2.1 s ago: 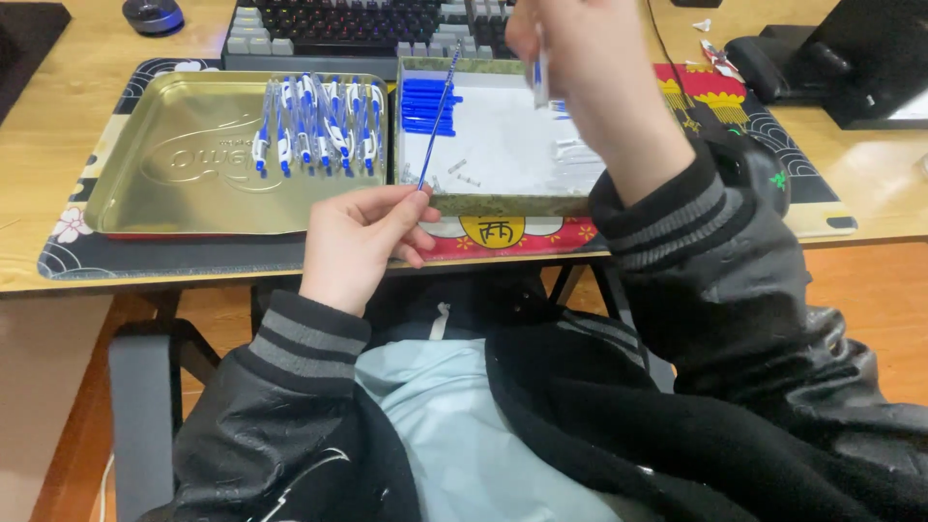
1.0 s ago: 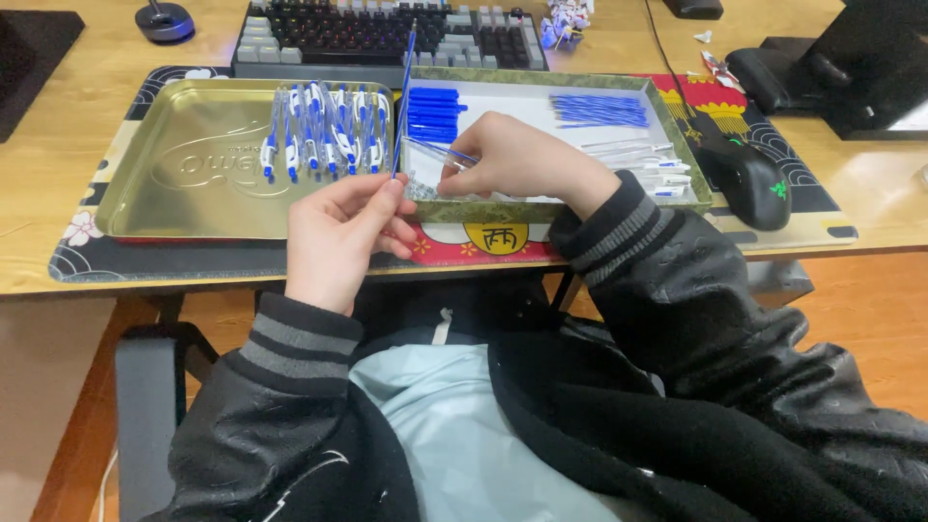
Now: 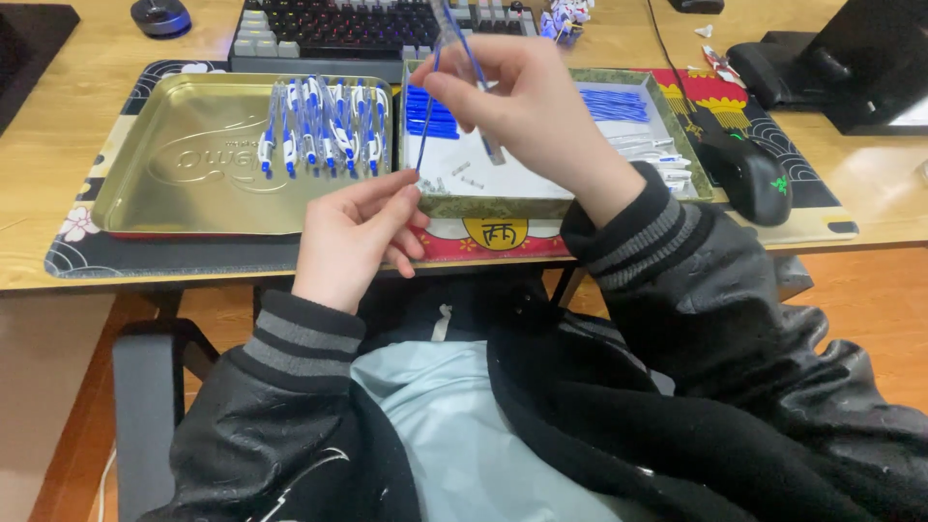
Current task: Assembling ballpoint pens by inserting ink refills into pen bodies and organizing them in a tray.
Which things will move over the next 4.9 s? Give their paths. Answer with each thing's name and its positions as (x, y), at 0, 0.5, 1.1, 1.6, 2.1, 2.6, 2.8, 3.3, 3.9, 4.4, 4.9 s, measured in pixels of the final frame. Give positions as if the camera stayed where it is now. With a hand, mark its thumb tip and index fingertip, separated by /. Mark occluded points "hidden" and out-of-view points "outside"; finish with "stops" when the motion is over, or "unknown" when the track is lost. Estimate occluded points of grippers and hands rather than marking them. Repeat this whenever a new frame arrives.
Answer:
blue ink refill: (429, 104) (589, 98) hidden hidden hidden hidden hidden hidden hidden hidden hidden
clear pen barrel with white clip: (468, 84) (612, 145) hidden hidden hidden hidden hidden hidden hidden hidden hidden
blue ink refill: (470, 55) (598, 85) (641, 109) (662, 136) (786, 114) (735, 110) (740, 108) (743, 108) (747, 109) (743, 108) (886, 60)
black computer mouse: (750, 178) (750, 178) (750, 178) (750, 178) (750, 178) (732, 140) (735, 139) (736, 139) (737, 141) (737, 141) (744, 155)
clear pen barrel with white clip: (268, 128) (268, 128) (268, 128) (268, 128) (268, 128) (268, 128) (268, 128) (268, 128) (277, 124) (239, 155) (261, 128)
blue pen plunger: (265, 167) (265, 167) (265, 167) (265, 167) (265, 167) (265, 167) (265, 167) (265, 167) hidden hidden (183, 183)
left hand: (416, 192)/(423, 180) (413, 192)/(428, 190) (413, 193)/(430, 193) (415, 191)/(432, 195) (412, 191)/(432, 196) (412, 193)/(432, 198) (410, 192)/(433, 199) (390, 187)/(414, 192) (292, 152)/(288, 164) (251, 166)/(225, 177) (258, 141)/(247, 126)
right hand: (432, 75)/(428, 89) (589, 90)/(605, 102) (615, 117)/(631, 122) (633, 160)/(626, 156) (776, 126)/(772, 111) (703, 133)/(732, 108) (711, 130)/(735, 106) (714, 131)/(735, 110) (720, 122)/(744, 109) (720, 120)/(743, 107) (855, 60)/(824, 60)

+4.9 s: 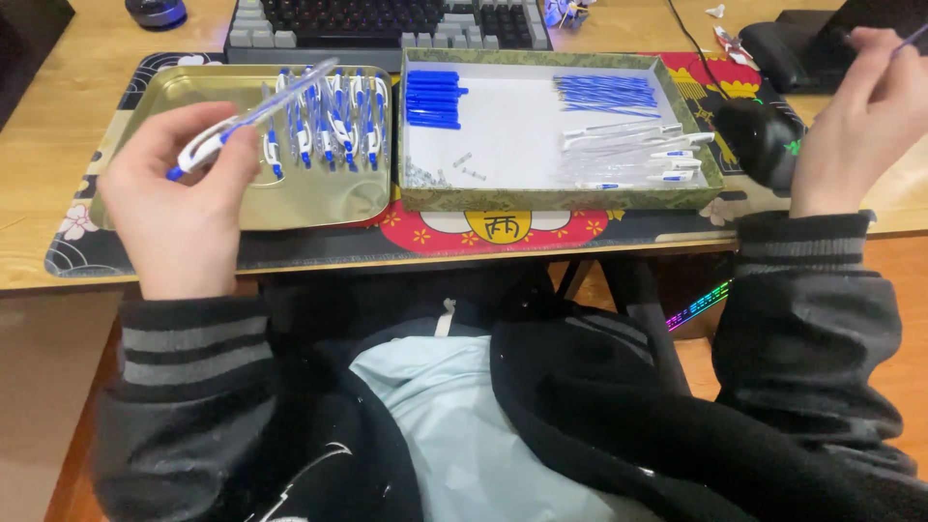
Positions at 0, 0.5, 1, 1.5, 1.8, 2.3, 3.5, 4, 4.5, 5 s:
blue ink refill: (911, 39) (531, 177) (517, 182) (522, 188) (512, 178) (512, 149) (444, 65) (445, 74) (479, 141) (548, 0)
clear pen barrel with white clip: (254, 116) (420, 185) (422, 186) (443, 204) (432, 199) (437, 229) (444, 255) (446, 253) (369, 150) (452, 64)
blue pen plunger: (175, 174) (353, 169) (353, 160) (393, 168) (383, 160) (464, 160) (419, 133) stops
left hand: (250, 129)/(240, 114) (428, 188)/(429, 161) (431, 190)/(427, 150) (446, 206)/(442, 161) (441, 200)/(435, 179) (464, 216)/(461, 193) (461, 230)/(476, 244) (458, 225)/(479, 216) (326, 140)/(325, 115) (435, 199)/(449, 188)
right hand: (877, 40)/(844, 41) (490, 162)/(461, 176) (478, 172)/(450, 180) (470, 178)/(445, 189) (478, 177)/(458, 177) (478, 171)/(455, 168) (447, 96)/(456, 101) (436, 93)/(444, 101) (437, 170)/(416, 153) (471, 7)/(467, 18)

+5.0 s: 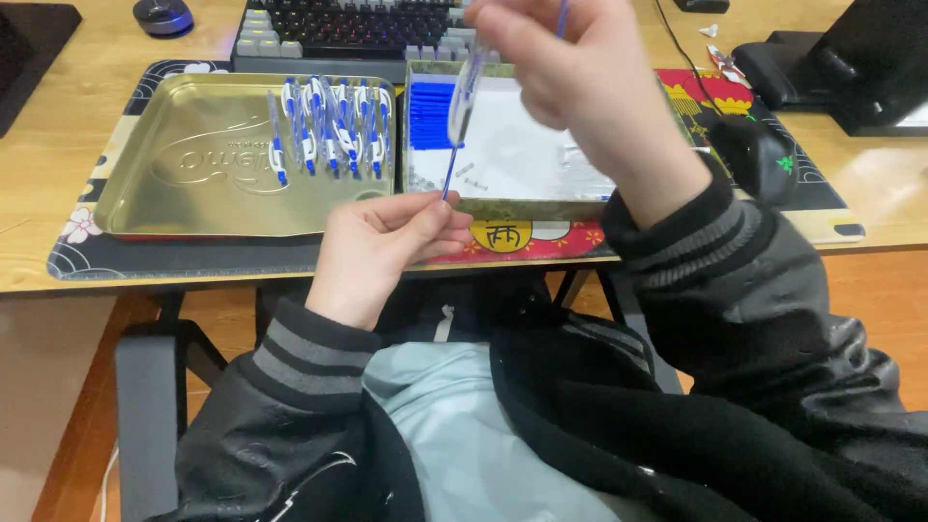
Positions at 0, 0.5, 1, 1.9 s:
blue ink refill: (561, 20) (554, 34) (453, 142) (440, 155)
clear pen barrel with white clip: (470, 80) (530, 55) (440, 136) (426, 150)
blue ink refill: (454, 152) (454, 131) (522, 176) (510, 174)
left hand: (446, 209)/(458, 198) (447, 204)/(459, 196) (481, 256)/(497, 251) (473, 248)/(489, 246)
right hand: (488, 26)/(483, 36) (465, 51)/(453, 61) (438, 184)/(435, 185) (427, 193)/(427, 199)

